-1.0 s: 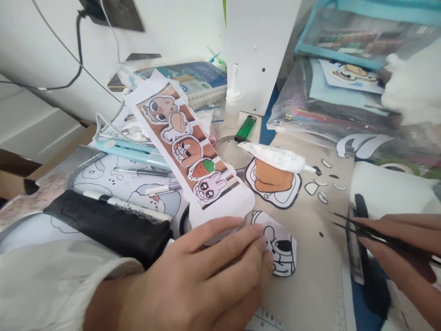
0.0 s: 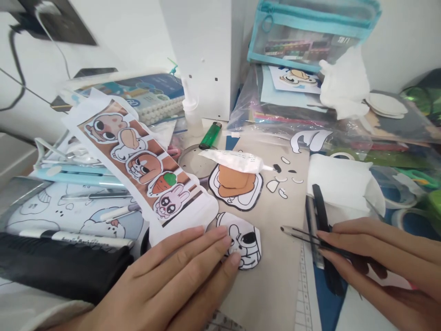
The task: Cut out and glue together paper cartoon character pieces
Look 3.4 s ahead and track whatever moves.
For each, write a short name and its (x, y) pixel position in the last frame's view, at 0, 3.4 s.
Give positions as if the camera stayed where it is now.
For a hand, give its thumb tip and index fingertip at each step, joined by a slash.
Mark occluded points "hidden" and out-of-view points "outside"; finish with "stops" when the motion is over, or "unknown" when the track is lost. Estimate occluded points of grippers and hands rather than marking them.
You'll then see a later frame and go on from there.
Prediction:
left hand: (214, 329)/(240, 269) (220, 253)/(239, 239)

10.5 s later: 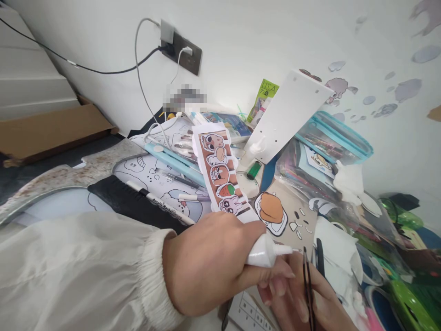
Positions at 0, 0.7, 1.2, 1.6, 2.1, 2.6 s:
white glue tube: (265, 250) (266, 250) (266, 252) (260, 245) (275, 180) hidden
left hand: (288, 268)/(260, 268) (290, 268)/(259, 267) (284, 267)/(258, 269) (283, 252)/(256, 256) (287, 198)/(278, 179) (286, 213)/(287, 204)

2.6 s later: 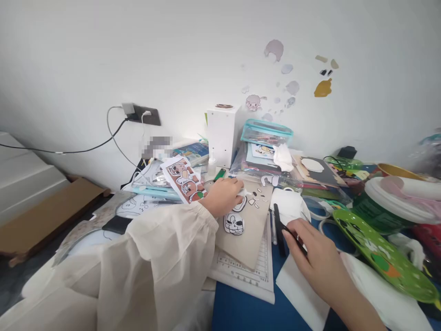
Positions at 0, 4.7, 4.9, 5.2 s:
left hand: (241, 196)/(242, 190) (221, 237)/(234, 232) (221, 237)/(234, 232) (222, 240)/(235, 233)

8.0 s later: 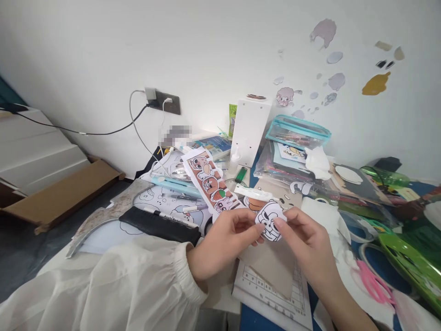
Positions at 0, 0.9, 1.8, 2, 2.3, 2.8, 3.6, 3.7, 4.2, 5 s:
black-and-white paper character cutout: (271, 221) (268, 229) (267, 230) (268, 229) (266, 228) (264, 225) (265, 229) (265, 229) (265, 228) (264, 226)
left hand: (270, 227)/(268, 235) (268, 232)/(265, 239) (266, 234)/(263, 238) (267, 234)/(261, 240) (265, 234)/(262, 240) (261, 233)/(259, 236) (264, 231)/(265, 236) (264, 232)/(264, 236) (263, 234)/(262, 237) (262, 232)/(260, 234)
right hand: (276, 219)/(278, 231) (278, 225)/(278, 221) (278, 227)/(278, 229) (280, 231)/(274, 229) (275, 243)/(265, 237) (274, 241)/(266, 240) (272, 228)/(268, 226) (271, 228)/(268, 227) (271, 229)/(268, 231) (275, 245)/(262, 241)

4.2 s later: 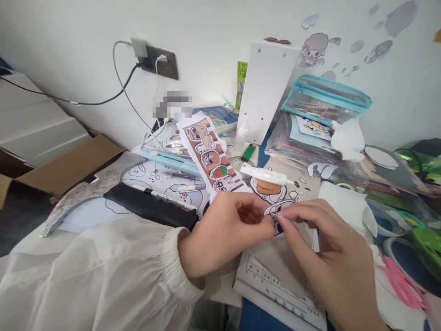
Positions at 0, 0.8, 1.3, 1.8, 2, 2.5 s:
left hand: (274, 225)/(272, 228) (274, 223)/(271, 226) (273, 217)/(271, 222) (268, 228)/(260, 238) (273, 225)/(257, 234) (274, 216)/(265, 227)
right hand: (285, 219)/(283, 222) (290, 240)/(274, 235) (299, 252)/(268, 240) (291, 263)/(262, 250) (292, 253)/(269, 243) (297, 232)/(284, 228)

